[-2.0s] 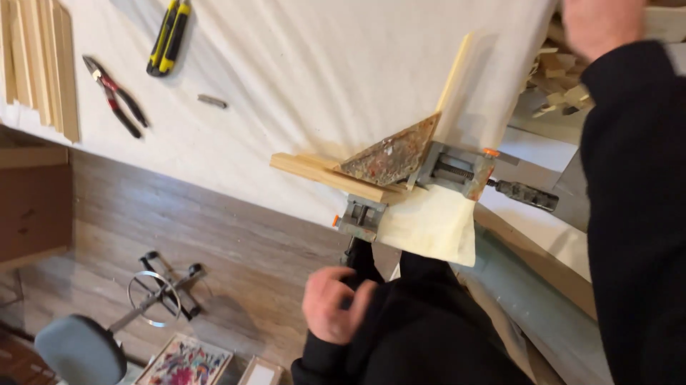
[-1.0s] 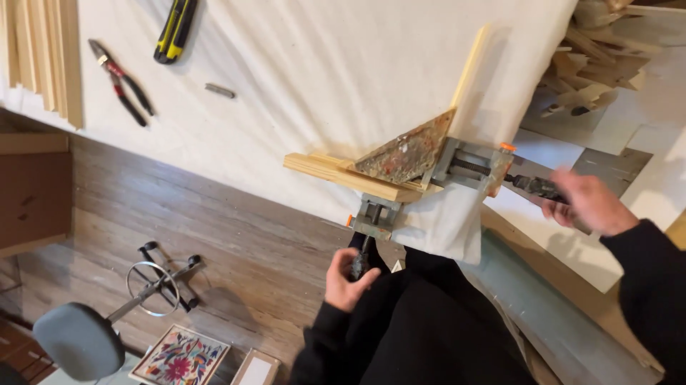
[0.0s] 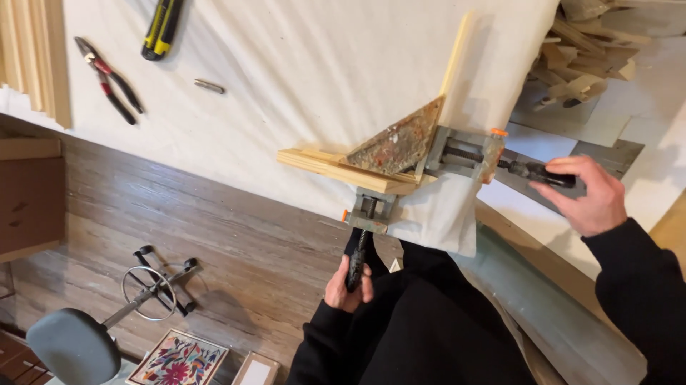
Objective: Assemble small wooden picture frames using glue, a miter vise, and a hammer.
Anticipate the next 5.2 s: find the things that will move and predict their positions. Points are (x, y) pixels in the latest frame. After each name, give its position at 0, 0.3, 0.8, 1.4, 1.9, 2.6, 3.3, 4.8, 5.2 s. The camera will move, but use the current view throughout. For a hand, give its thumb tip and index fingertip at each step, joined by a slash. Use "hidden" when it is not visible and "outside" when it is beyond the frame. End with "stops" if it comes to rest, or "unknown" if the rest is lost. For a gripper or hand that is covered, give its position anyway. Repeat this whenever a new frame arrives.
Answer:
triangular paint-stained plate: (400, 142) (400, 142) (406, 142) (359, 100) stops
L-shaped wooden frame half: (454, 60) (454, 60) (454, 60) (449, 103) (448, 116) (33, 377) (58, 250) (159, 100) (154, 106)
thick wooden bar: (340, 172) (340, 172) (309, 160) (324, 154) stops
black vise screw handle: (544, 174) (528, 160) stops
red and black pliers: (107, 78) (107, 78) (107, 78) (107, 78) (107, 78) (107, 78) (107, 78) (281, 1) (246, 2)
left hand: (345, 261)/(358, 258) (388, 203)/(329, 168) (400, 179)/(359, 125) (370, 156)/(351, 123) (369, 202)/(372, 187) outside (52, 269)/(19, 258) (161, 161)/(153, 158) (157, 164)/(149, 163)
right hand: (536, 188)/(557, 171) (544, 187)/(576, 159) (564, 193)/(587, 174) (454, 98)/(469, 94) (451, 97)/(449, 84) outside/(58, 309) (303, 239)/(311, 258) (286, 30)/(283, 4) (258, 54)/(253, 35)

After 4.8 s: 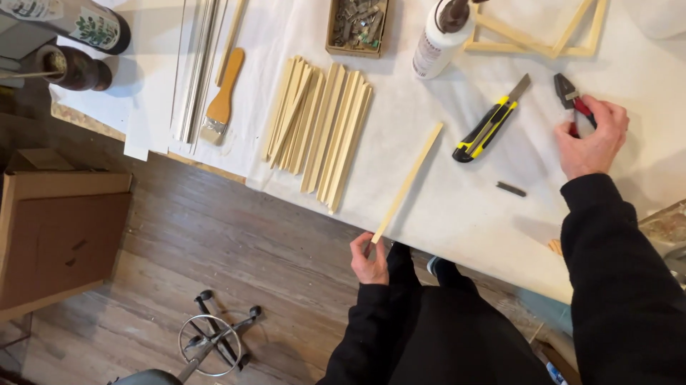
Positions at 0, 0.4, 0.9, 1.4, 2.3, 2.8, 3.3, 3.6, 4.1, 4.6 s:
long mitered wooden strip: hidden hidden hidden hidden (476, 200) (540, 241) (565, 269) (566, 275) (600, 270) (615, 290)
short mitered wooden strip: hidden hidden hidden hidden hidden (356, 112) (457, 205) (538, 239) (580, 261) (612, 280)
left hand: (380, 239)/(371, 235) (378, 242)/(369, 240) (320, 211)/(314, 210) (280, 131)/(275, 126) (343, 149)/(335, 145) (344, 142)/(337, 125) (438, 233)/(438, 211) (504, 268)/(516, 235) (538, 300)/(561, 269) (584, 316)/(604, 284)
right hand: (572, 131)/(583, 109) (567, 158)/(575, 142) (546, 197)/(554, 188) (505, 212)/(509, 200) (519, 239)/(525, 228) (597, 264)/(608, 247) (610, 255)/(604, 223) (607, 263)/(606, 231) (607, 279)/(614, 250) (616, 298)/(615, 280)

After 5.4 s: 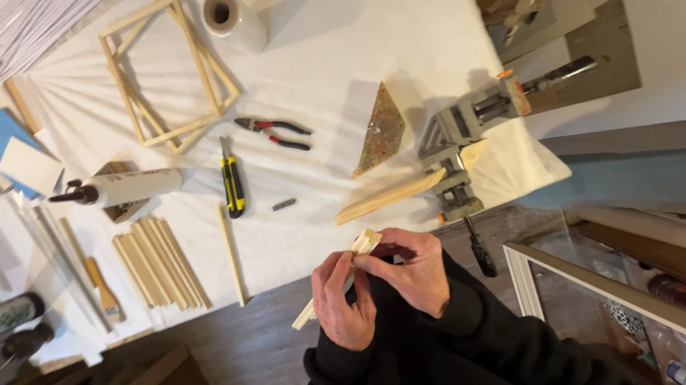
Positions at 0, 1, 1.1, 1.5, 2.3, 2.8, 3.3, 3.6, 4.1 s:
long mitered wooden strip: (362, 246) (261, 306) (244, 319) (214, 344) (189, 352) (168, 374) (172, 378) outside outside
short mitered wooden strip: (356, 243) (253, 305) (237, 317) (207, 342) (184, 347) (162, 369) (166, 375) (154, 384) outside
left hand: (359, 266)/(345, 252) (260, 326)/(229, 319) (245, 338)/(212, 332) (214, 361)/(176, 359) (199, 366)/(182, 339) outside/(150, 368) outside outside outside
right hand: (362, 258)/(363, 245) (258, 320)/(259, 296) (245, 330)/(247, 305) (221, 348)/(221, 328) (207, 345)/(179, 338) (204, 355)/(190, 334) (198, 365)/(184, 345) (177, 371)/(170, 359) (173, 377)/(175, 370)

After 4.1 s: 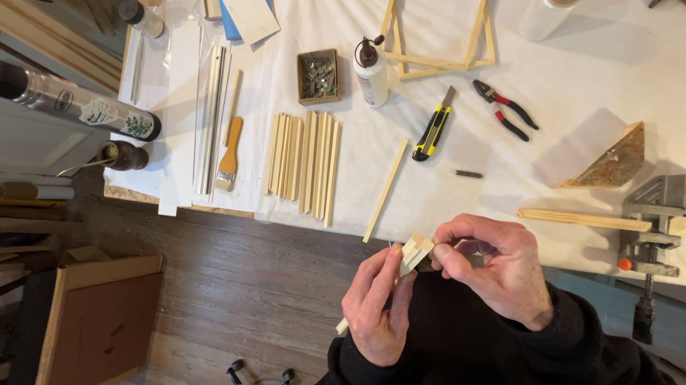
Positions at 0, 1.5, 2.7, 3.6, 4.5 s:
long mitered wooden strip: (415, 256) (409, 258) (394, 263) outside outside
short mitered wooden strip: (408, 249) (404, 253) (387, 259) outside hidden
left hand: (409, 273)/(396, 245) (412, 264)/(392, 250) (391, 279)/(375, 261) outside outside
right hand: (440, 250)/(437, 246) (419, 264)/(419, 245) (417, 253)/(412, 246) outside outside

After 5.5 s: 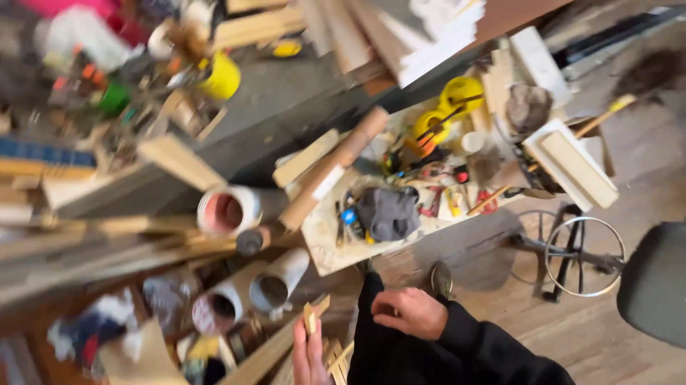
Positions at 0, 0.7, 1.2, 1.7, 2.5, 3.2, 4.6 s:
long mitered wooden strip: (311, 319) (288, 259) (346, 216) (503, 157) outside outside outside
short mitered wooden strip: hidden hidden hidden (498, 187) outside outside outside
beige sanding block: (577, 168) (504, 60) outside hidden hidden hidden hidden
left hand: (312, 325)/(315, 310) (292, 270)/(287, 249) (349, 201)/(351, 180) (520, 130)/(519, 132) outside outside outside
right hand: (377, 319)/(377, 311) (475, 127)/(494, 92) (518, 118)/(492, 104) (652, 180)/(605, 147) outside outside outside

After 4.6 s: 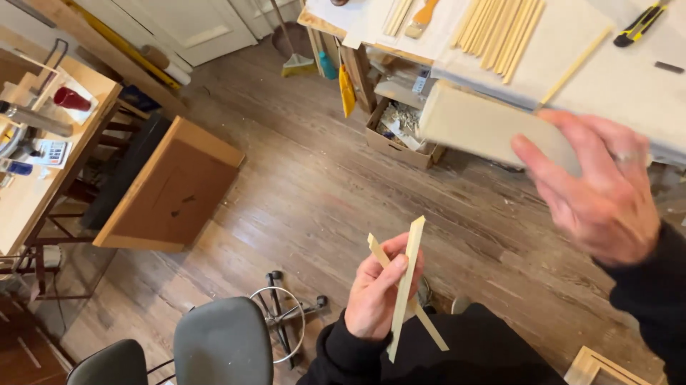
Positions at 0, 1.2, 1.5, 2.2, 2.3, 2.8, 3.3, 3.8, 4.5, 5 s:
long mitered wooden strip: (406, 287) (414, 278) (415, 270) (417, 251) (418, 248) (420, 232) (397, 211) (406, 192) (477, 75) (505, 98)
short mitered wooden strip: (408, 293) (416, 283) (405, 271) (397, 269) (394, 269) (383, 261) (376, 231) (395, 194) (463, 86) (483, 78)
beige sanding block: (498, 130) (481, 158) (521, 116) (423, 200) (423, 214) (487, 146) (520, 161) (520, 114) (532, 58) (532, 58)
left hand: (400, 259)/(415, 234) (411, 252)/(432, 231) (412, 253)/(424, 228) (415, 258)/(416, 233) (412, 258)/(415, 232) (403, 254)/(408, 226) (391, 220)/(394, 204) (409, 191)/(407, 179) (477, 89)/(480, 72) (487, 76)/(486, 68)
right hand: (521, 189)/(504, 164) (511, 198)/(498, 168) (516, 195)/(504, 173) (469, 244)/(455, 207) (477, 239)/(457, 206) (515, 204)/(505, 162) (527, 162)/(531, 148) (515, 117)/(528, 109) (495, 86)/(495, 82) (523, 86)/(523, 79)

